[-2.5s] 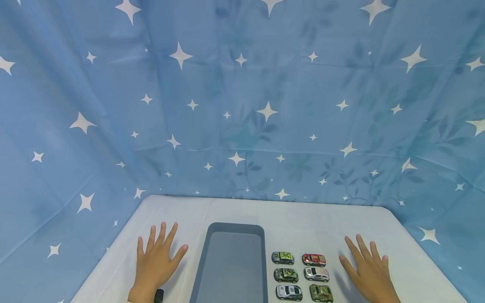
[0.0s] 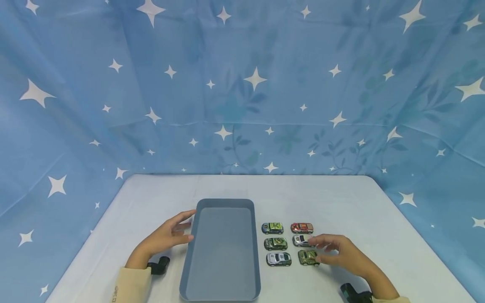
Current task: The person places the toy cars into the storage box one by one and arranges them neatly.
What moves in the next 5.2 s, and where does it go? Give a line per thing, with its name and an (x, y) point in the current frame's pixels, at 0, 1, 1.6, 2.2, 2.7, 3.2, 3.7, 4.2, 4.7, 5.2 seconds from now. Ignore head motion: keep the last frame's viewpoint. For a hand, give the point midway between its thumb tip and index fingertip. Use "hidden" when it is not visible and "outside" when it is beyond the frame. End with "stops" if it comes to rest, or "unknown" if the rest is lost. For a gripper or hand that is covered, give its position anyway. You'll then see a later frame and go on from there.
green camouflage toy jeep: (309, 258) (308, 258) (309, 257) (304, 252) (300, 249) (295, 245) (291, 243) (284, 241) (279, 240) (273, 239)
right hand: (315, 252) (313, 261) (314, 258) (307, 253) (303, 249) (298, 245) (294, 243) (288, 241) (282, 239) (275, 239)

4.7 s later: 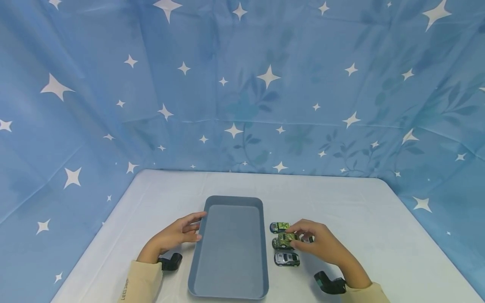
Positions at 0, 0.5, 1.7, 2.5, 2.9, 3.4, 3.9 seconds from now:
green camouflage toy jeep: (288, 240) (282, 239) (269, 232) (259, 225) (254, 223) (247, 221) (240, 220)
right hand: (291, 240) (284, 239) (272, 232) (262, 225) (257, 223) (250, 222) (242, 220)

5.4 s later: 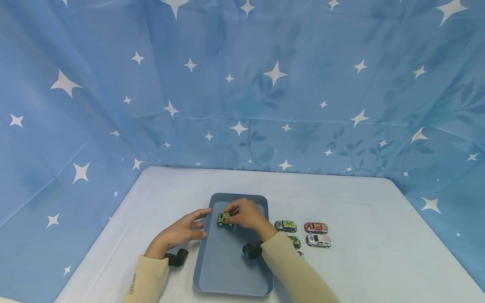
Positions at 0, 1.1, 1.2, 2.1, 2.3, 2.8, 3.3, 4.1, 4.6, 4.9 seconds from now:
right hand: (228, 219) (222, 221) (223, 220) (230, 216) (232, 216) (239, 216) (249, 217) (260, 219) (270, 220) (275, 220)

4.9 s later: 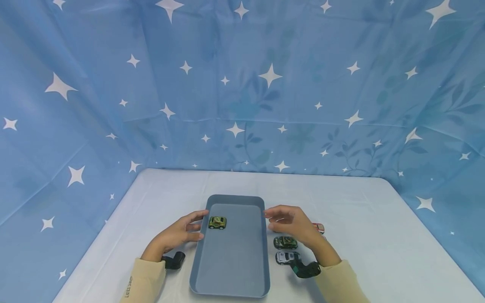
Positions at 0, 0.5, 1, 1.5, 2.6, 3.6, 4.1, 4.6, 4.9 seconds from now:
right hand: (271, 221) (282, 221) (292, 222) (302, 224) (316, 235) (319, 242) (319, 243) (317, 242) (313, 240)

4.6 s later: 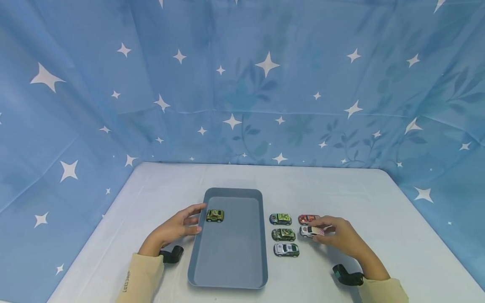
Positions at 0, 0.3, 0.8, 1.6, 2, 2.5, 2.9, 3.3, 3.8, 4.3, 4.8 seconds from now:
white and pink toy car: (311, 231) (309, 230) (305, 229) (293, 228) (285, 226) (277, 226) (273, 225) (266, 224) (257, 223) (249, 223) (239, 223)
right hand: (315, 234) (311, 233) (307, 232) (295, 230) (287, 228) (279, 228) (275, 227) (269, 227) (260, 225) (251, 225) (242, 224)

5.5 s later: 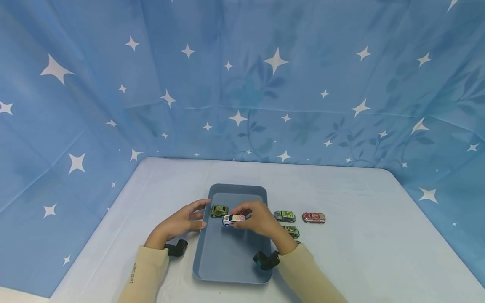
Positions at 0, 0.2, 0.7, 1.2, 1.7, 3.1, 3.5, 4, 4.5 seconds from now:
white and pink toy car: (234, 220) (230, 221) (223, 222) (220, 224) stops
right hand: (236, 222) (232, 223) (226, 224) (222, 226) (219, 227) (234, 216) (240, 216) (249, 215) (257, 215)

